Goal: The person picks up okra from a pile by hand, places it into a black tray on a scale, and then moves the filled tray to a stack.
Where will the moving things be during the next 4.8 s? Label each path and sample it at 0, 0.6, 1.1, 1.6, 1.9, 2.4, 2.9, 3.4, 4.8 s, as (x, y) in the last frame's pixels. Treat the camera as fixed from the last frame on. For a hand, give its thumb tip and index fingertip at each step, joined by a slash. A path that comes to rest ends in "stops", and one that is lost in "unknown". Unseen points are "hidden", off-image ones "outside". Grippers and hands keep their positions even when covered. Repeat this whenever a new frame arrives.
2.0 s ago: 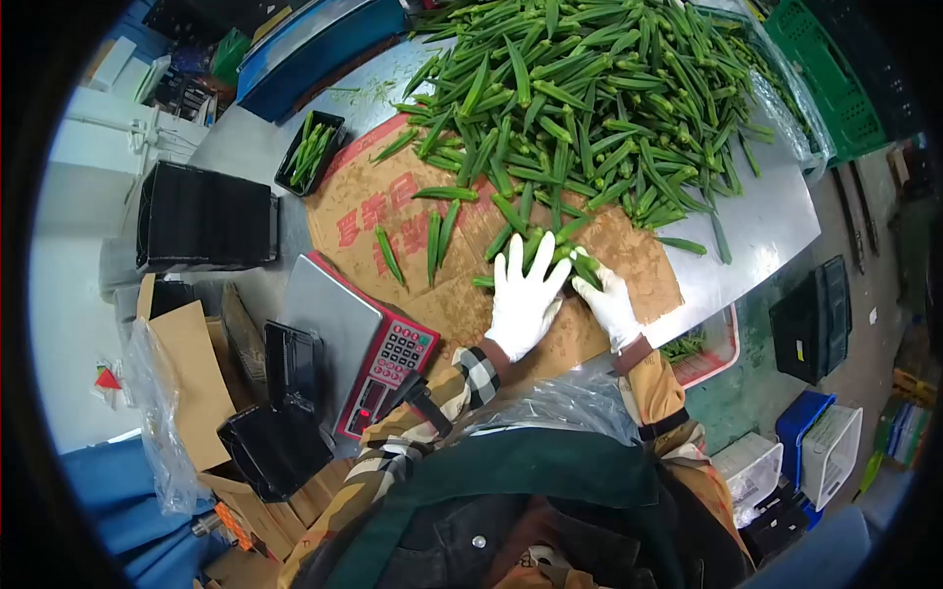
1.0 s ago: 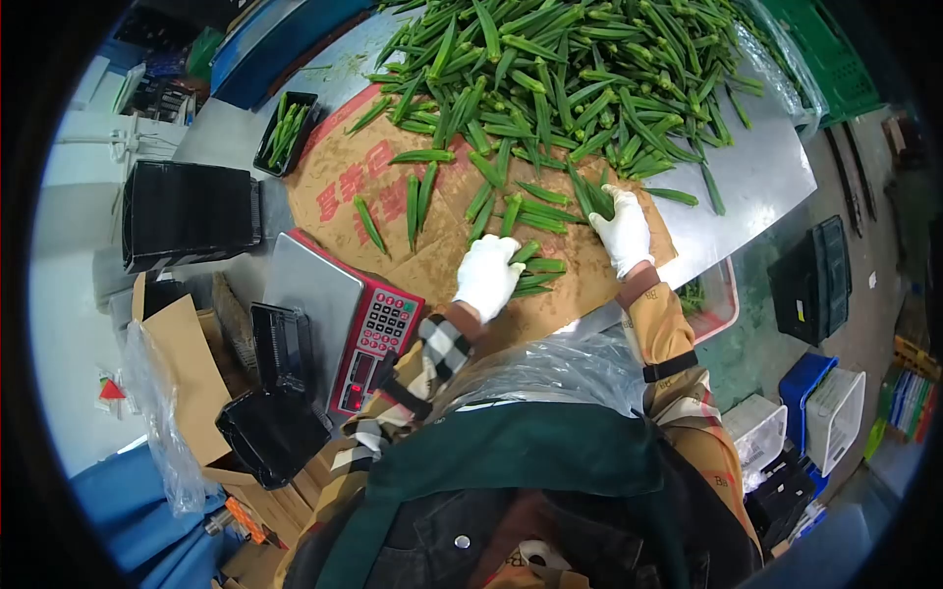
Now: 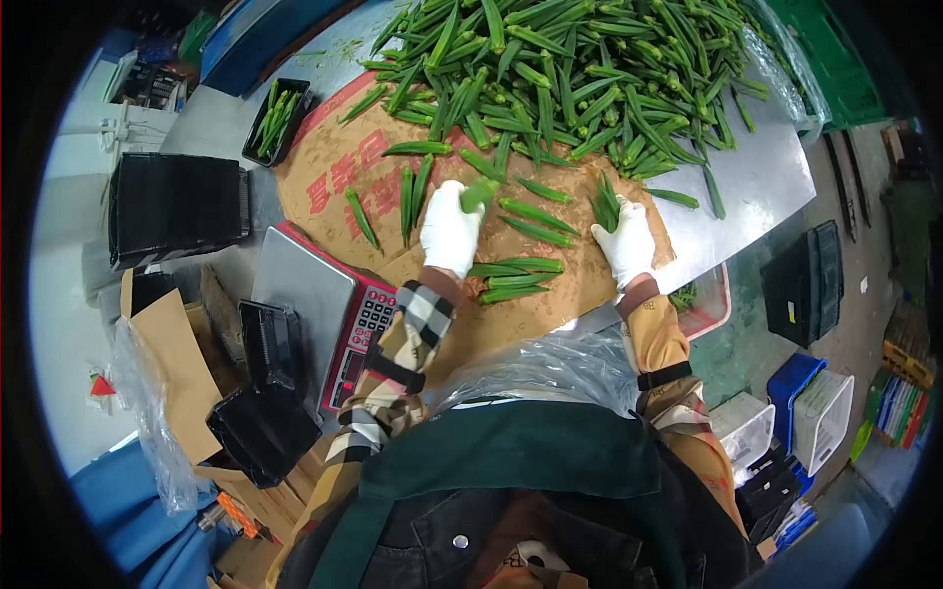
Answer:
bunch of okra: (477, 196) (454, 252) (520, 272) (537, 272) (501, 286) (316, 335) (266, 355) (266, 355) (269, 344)
left hand: (480, 205)/(463, 194) (458, 256)/(482, 229) (506, 301)/(506, 275) (509, 290)/(502, 271) (492, 308)/(505, 277) (282, 382)/(271, 333) (219, 375)/(216, 358) (239, 403)/(229, 393) (278, 385)/(258, 392)
right hand: (596, 227)/(619, 197) (540, 240)/(540, 199) (546, 270)/(536, 241) (575, 282)/(571, 264) (514, 295)/(503, 275) (302, 346)/(298, 329) (368, 310)/(366, 307) (507, 281)/(504, 279) (476, 314)/(471, 311)

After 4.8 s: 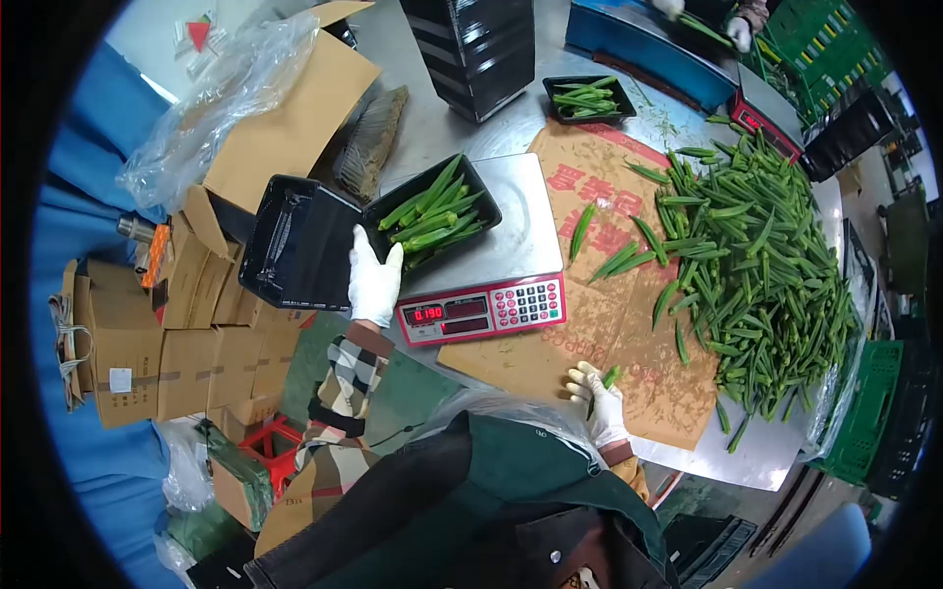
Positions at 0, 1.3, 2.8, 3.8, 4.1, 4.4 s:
black plastic tray: (430, 215) (434, 230) (597, 112) stops
black plastic tray: hidden hidden hidden (252, 183) (456, 217) (451, 224)
bunch of okra: (430, 214) (434, 230) (596, 113) stops
okra pod: (611, 377) (605, 365) (630, 397) (612, 402) (631, 391) (695, 322)
left hand: (393, 246)/(365, 226) (538, 309)/(539, 294) (571, 138)/(562, 130) (262, 216)/(256, 207) (478, 259)/(474, 247) (643, 269)/(647, 242)
right hand: (592, 372)/(582, 366) (614, 355)/(597, 335) (644, 376)/(631, 371) (617, 380)/(606, 381) (636, 373)/(628, 366) (686, 314)/(681, 315)

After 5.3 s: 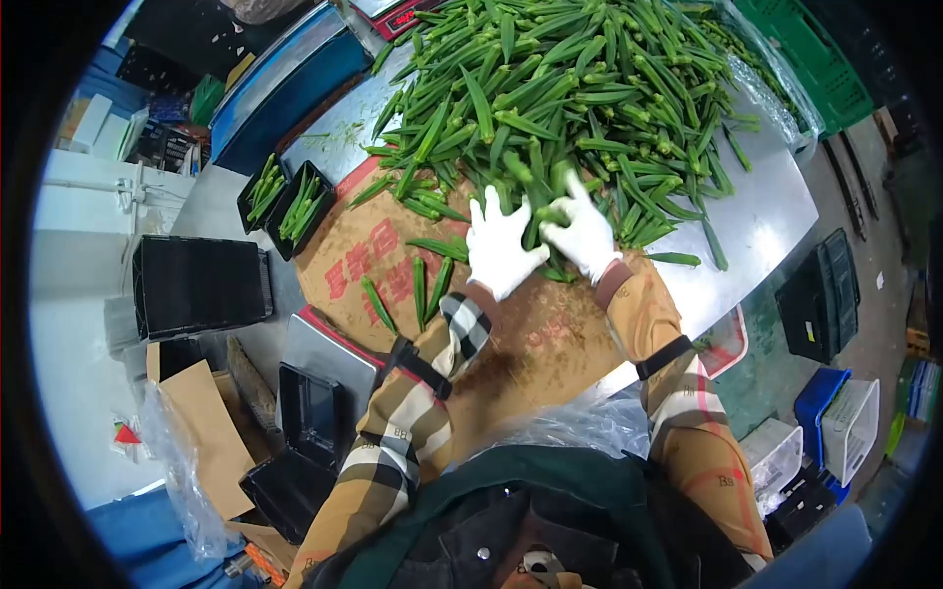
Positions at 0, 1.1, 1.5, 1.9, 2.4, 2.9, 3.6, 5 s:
bunch of okra: hidden (497, 327) (497, 327) (500, 329) (506, 328) (511, 302) (483, 278) (299, 426)
left hand: (540, 251)/(527, 197) (464, 392)/(456, 374) (445, 339)/(433, 323) (475, 347)/(449, 318) (487, 325)/(463, 310) (508, 333)/(494, 315) (451, 302)/(434, 282) (249, 445)/(242, 429)
right hand: (544, 227)/(550, 211) (669, 350)/(677, 335) (599, 334)/(607, 319) (550, 318)/(574, 301) (539, 361)/(552, 336) (513, 284)/(527, 262) (536, 301)/(544, 273) (313, 404)/(318, 414)

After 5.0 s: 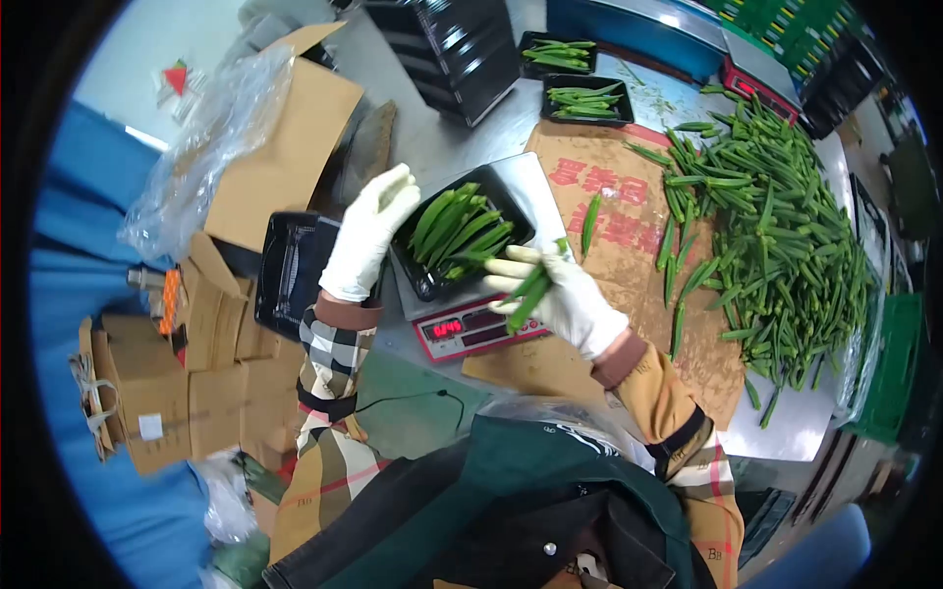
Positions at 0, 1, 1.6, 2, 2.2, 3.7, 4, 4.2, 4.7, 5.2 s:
okra pod: hidden hidden (405, 191) (322, 254) (341, 256) (428, 117) (297, 275) (370, 293) (704, 359) hidden
okra pod: (530, 299) (611, 372) (532, 309) (611, 359) (639, 377) (619, 384) (608, 380) (617, 386) (643, 401) (666, 413)
left hand: (415, 196)/(407, 174) (467, 220)/(463, 209) (404, 183)/(405, 167) (340, 245)/(341, 247) (361, 248)/(363, 254) (449, 113)/(449, 117) (315, 259)/(306, 268) (430, 239)/(441, 223) (700, 286)/(739, 321) (320, 229)/(299, 231)
right hand: (546, 239)/(510, 248) (620, 332)/(599, 328) (547, 255)/(517, 253) (625, 324)/(603, 316) (655, 346)/(638, 334) (631, 350)/(620, 338) (619, 342)/(606, 331) (627, 340)/(615, 325) (664, 397)/(663, 379) (718, 481)/(713, 477)

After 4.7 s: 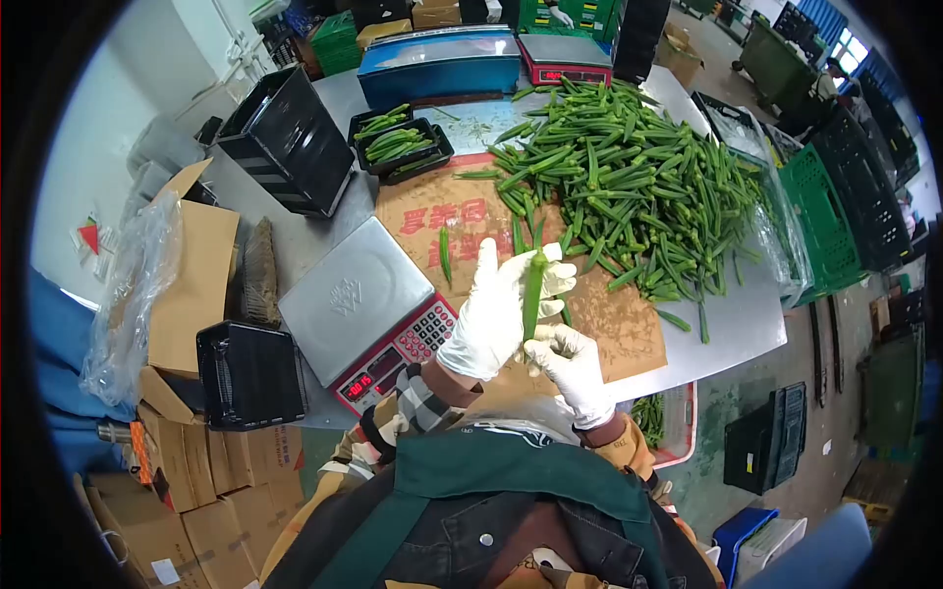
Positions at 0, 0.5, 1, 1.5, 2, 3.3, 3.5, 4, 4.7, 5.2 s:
black plastic tray: hidden (253, 367) (181, 342) (333, 289) stops
bunch of okra: hidden hidden hidden hidden hidden (540, 339) (540, 339) (540, 339) (507, 379) (515, 376)
okra pod: (549, 371) (581, 373) (609, 375) hidden hidden hidden hidden hidden hidden hidden
left hand: (485, 239)/(555, 251) (229, 327)/(217, 336) (188, 356)/(181, 349) (441, 220)/(439, 197) (619, 188)/(610, 162) (526, 255)/(523, 237) (538, 264)/(538, 237) (508, 335)/(516, 312) (482, 398)/(483, 384) (478, 401)/(478, 388)
right hand: (530, 346)/(525, 334) (685, 408)/(677, 408) (618, 353)/(613, 339) (635, 287)/(631, 282) (627, 195)/(638, 200) (622, 303)/(644, 287) (593, 283)/(613, 255) (597, 346)/(605, 317) (517, 341)/(517, 340) (644, 395)/(652, 387)

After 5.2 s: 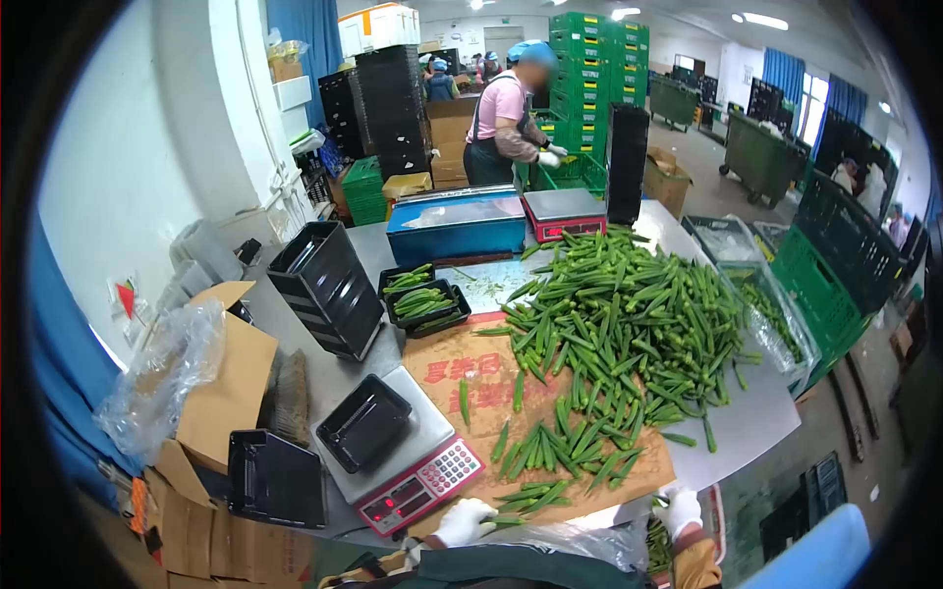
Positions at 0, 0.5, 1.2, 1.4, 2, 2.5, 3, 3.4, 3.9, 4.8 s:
bunch of okra: (528, 502) (511, 502) (541, 496) (543, 500) (555, 498) (498, 459) (541, 482) (533, 448) (529, 465) (376, 409)
left hand: (493, 525)/(494, 514) (483, 514)/(478, 502) (527, 508)/(526, 487) (525, 508)/(529, 495) (529, 503)/(535, 494) (499, 472)/(497, 459) (542, 486)/(547, 475) (530, 459)/(522, 447) (539, 466)/(547, 455) (376, 418)/(369, 383)
right hand: (654, 508)/(661, 499) (547, 508)/(539, 497) (556, 509)/(556, 492) (556, 511)/(558, 495) (572, 511)/(571, 497) (610, 466)/(616, 460) (597, 479)/(604, 465) (634, 467)/(645, 460) (599, 479)/(596, 475) (391, 422)/(409, 404)

